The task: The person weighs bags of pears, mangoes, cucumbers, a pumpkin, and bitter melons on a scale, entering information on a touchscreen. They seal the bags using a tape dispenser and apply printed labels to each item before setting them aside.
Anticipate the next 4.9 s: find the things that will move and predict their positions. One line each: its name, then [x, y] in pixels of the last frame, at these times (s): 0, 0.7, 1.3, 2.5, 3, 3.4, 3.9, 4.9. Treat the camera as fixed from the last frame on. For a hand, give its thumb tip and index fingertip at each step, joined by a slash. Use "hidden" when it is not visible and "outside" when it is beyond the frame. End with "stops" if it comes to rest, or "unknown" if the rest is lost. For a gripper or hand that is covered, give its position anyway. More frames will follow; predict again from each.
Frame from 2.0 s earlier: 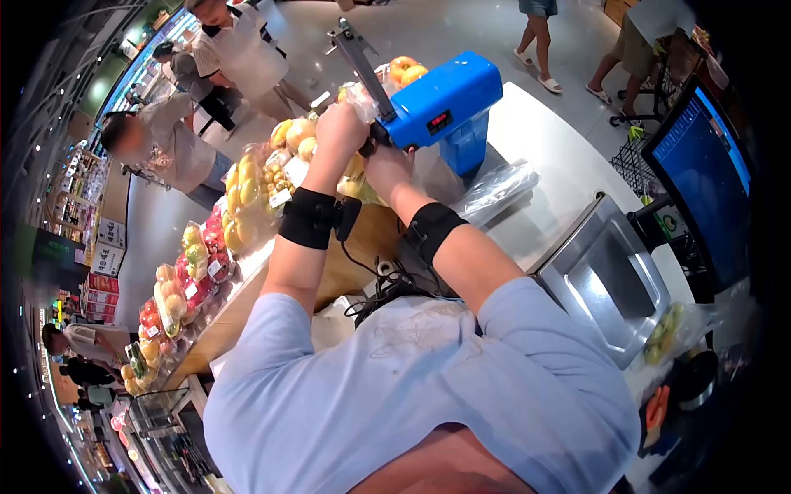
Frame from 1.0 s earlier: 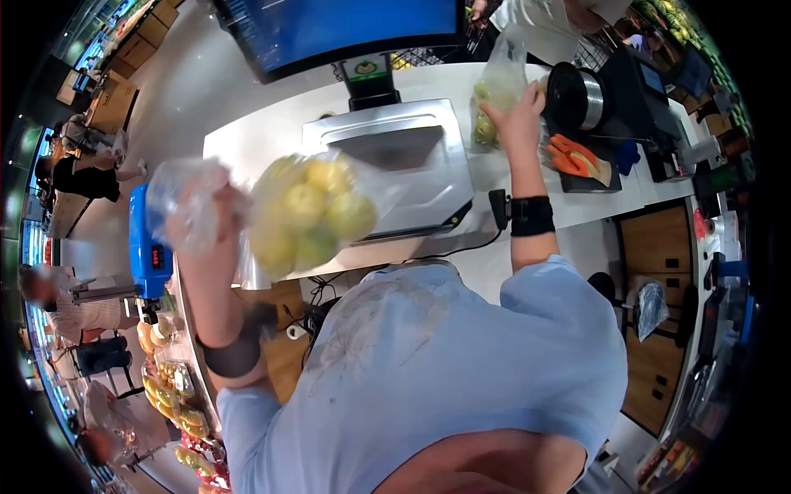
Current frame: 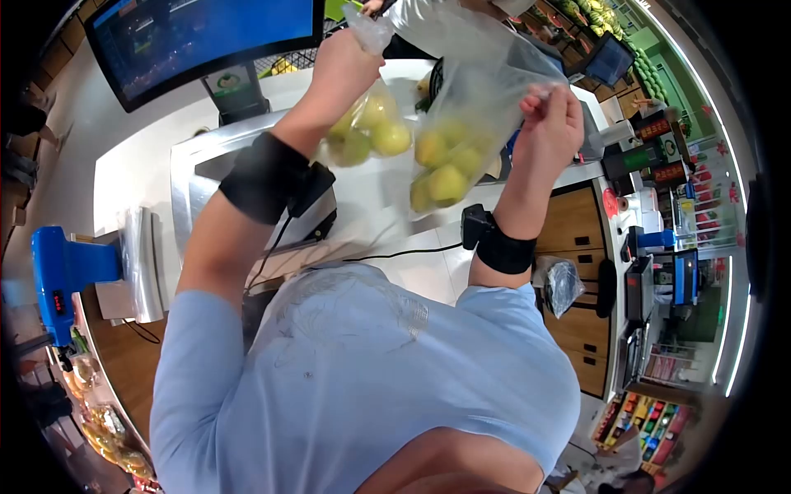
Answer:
clear bag of round yellow-green pears: [367, 128] [393, 121] hidden [366, 125] stops
clear bag of green mangoes: [452, 156] [436, 200] [309, 186] [238, 180] [240, 183] stops
left hand: [390, 33]/[375, 55] [398, 80]/[391, 83] [279, 169]/[283, 139] [213, 219]/[199, 173] [117, 149]/[106, 139] [125, 76]/[122, 60] [152, 243]/[128, 214] [183, 130]/[196, 114]
right hand: [563, 86]/[549, 82] [589, 144]/[575, 142] [365, 38]/[345, 43] [239, 97]/[257, 53] [368, 202]/[366, 224] [371, 204]/[368, 218] [380, 178]/[382, 182] [173, 126]/[188, 106]

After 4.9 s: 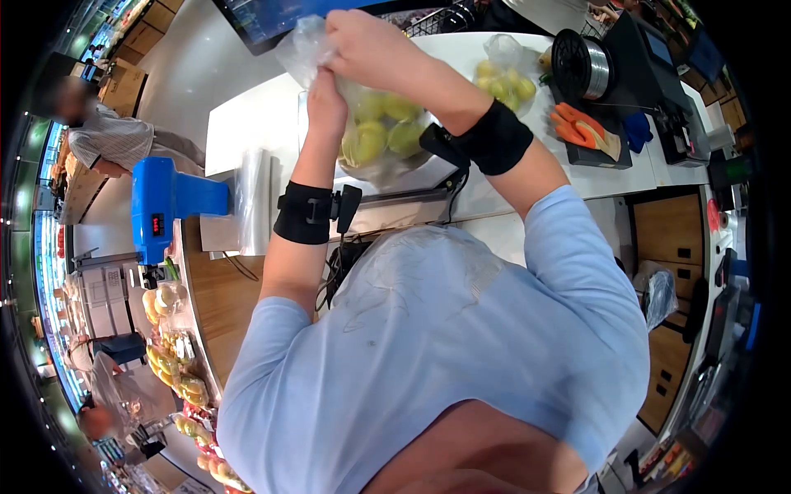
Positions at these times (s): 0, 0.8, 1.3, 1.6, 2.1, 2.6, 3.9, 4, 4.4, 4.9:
clear bag of green mangoes: [381, 126] [333, 140] [268, 159] [248, 171] [256, 191] [223, 203] [219, 203] [217, 202] [205, 211] [218, 213]
white printed price label: hidden hidden hidden [489, 200] [270, 170] [254, 196] [218, 227] [217, 230] [204, 240] [218, 246]
left hand: [323, 64]/[334, 54] [229, 70]/[240, 93] [145, 135]/[173, 150] [125, 167]/[150, 173] [141, 190]/[164, 190] [112, 261]/[138, 243] [104, 243]/[135, 238] [100, 258]/[130, 249] [94, 276]/[122, 263] [83, 242]/[113, 245]
right hand: [318, 52]/[332, 39] [478, 192]/[482, 185] [460, 185]/[462, 183] [500, 200]/[501, 198] [272, 171]/[277, 154] [237, 198]/[256, 156] [224, 206]/[225, 180] [226, 201]/[228, 179] [220, 206]/[209, 186] [241, 168]/[208, 187]

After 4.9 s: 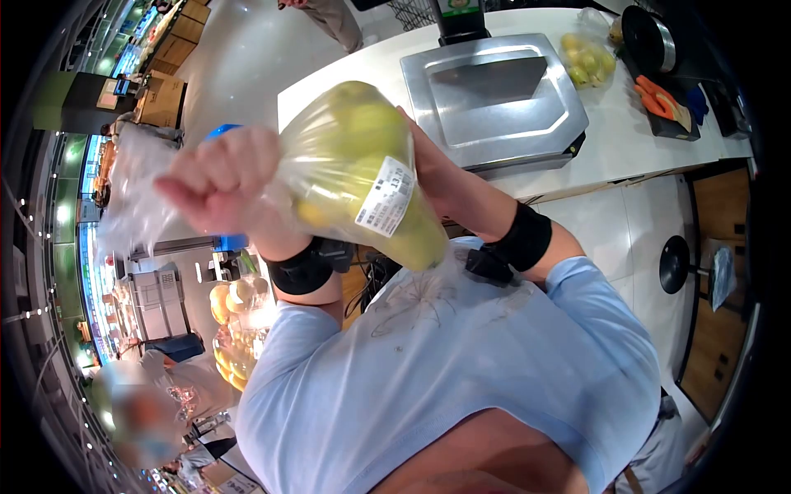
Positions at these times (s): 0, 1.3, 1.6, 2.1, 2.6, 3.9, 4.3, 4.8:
clear bag of green mangoes: [356, 167] [282, 283] [281, 279] [286, 280] [374, 221] [610, 64] [608, 76] [619, 84]
left hand: [149, 187]/[207, 194] [212, 261]/[207, 255] [207, 260]/[207, 257] [197, 268]/[195, 263] [302, 194]/[303, 192] [494, 122]/[491, 121] [511, 132]/[506, 131] [407, 150]/[415, 163]
right hand: [400, 104]/[341, 133] [245, 264]/[251, 257] [246, 262]/[247, 254] [250, 260]/[259, 257] [339, 201]/[332, 199] [621, 39]/[618, 41] [617, 50]/[617, 55] [597, 110]/[594, 116]

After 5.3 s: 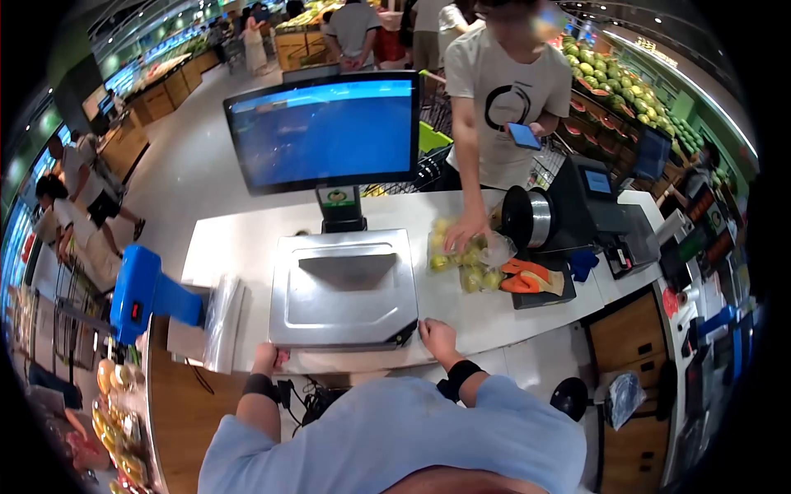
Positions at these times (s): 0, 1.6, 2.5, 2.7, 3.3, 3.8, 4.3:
left hand: [275, 337]/[283, 347] [338, 336]/[339, 347] [323, 350]/[323, 359] [326, 350]/[325, 358] [280, 352]/[282, 359] stops
right hand: [421, 320]/[428, 327] [417, 365]/[424, 360] [414, 368]/[420, 360] [418, 366]/[422, 360] [414, 366]/[420, 360] [408, 361]/[423, 358] [408, 360]/[420, 361]

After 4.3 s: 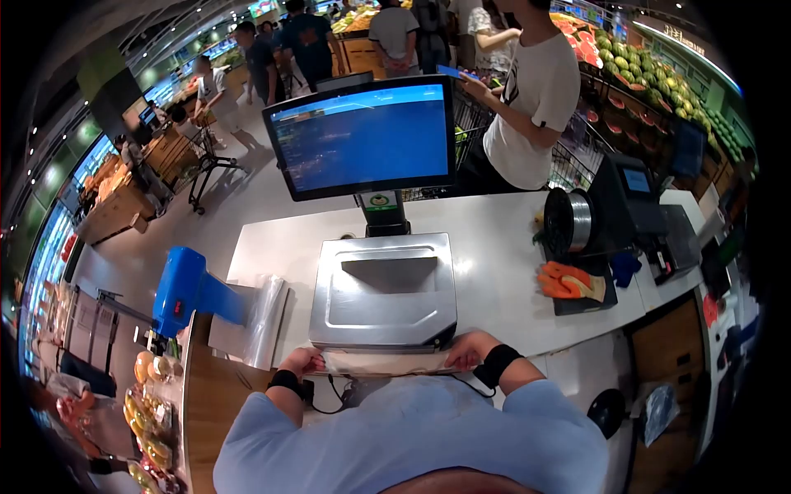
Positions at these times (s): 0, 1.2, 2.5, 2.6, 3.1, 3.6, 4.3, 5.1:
clear plastic box of yellow fruit: hidden hidden [485, 99] [485, 99] [485, 99] [521, 202] [512, 244] [495, 260]
left hand: [319, 348]/[320, 356] [319, 358]/[321, 362] [440, 360]/[432, 355] [448, 357]/[441, 352] [447, 363]/[443, 360] [456, 362]/[452, 361] [458, 347]/[455, 345] [480, 292]/[461, 260]
right hand: [445, 364]/[458, 366] [449, 344]/[455, 355] [473, 309]/[466, 322] [479, 298]/[473, 311] [524, 166]/[529, 171] [541, 207]/[532, 200] [537, 247]/[515, 239] [525, 256]/[495, 249]

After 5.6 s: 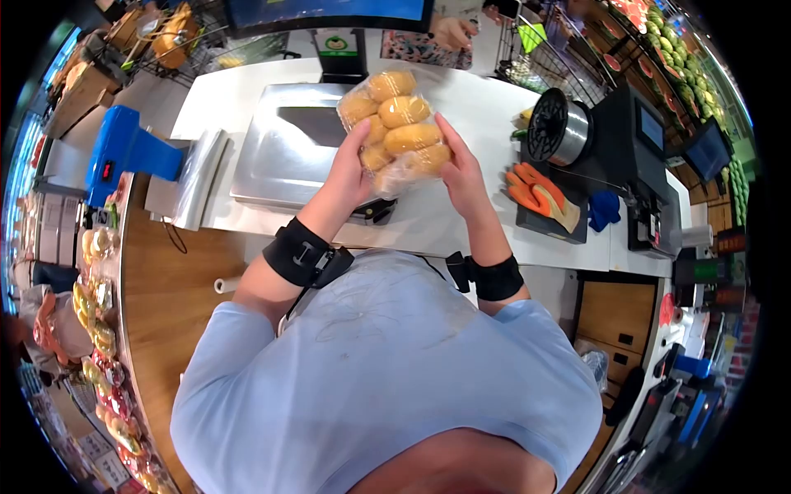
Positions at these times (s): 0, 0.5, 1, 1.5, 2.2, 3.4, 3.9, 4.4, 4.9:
clear plastic box of yellow fruit: [394, 128] [332, 141] [341, 138] [349, 114] [338, 138] [328, 140] stops
left hand: [364, 116]/[387, 113] [323, 135]/[369, 133] [325, 123]/[333, 116] [331, 139]/[307, 98] [282, 116]/[304, 115] [263, 139]/[275, 174] [258, 126]/[270, 155] [248, 29]/[239, 27] outside
right hand: [432, 156]/[441, 113] [417, 145]/[405, 119] [373, 146]/[383, 121] [370, 163]/[397, 107] [377, 119]/[385, 103] [440, 188]/[444, 198] stops

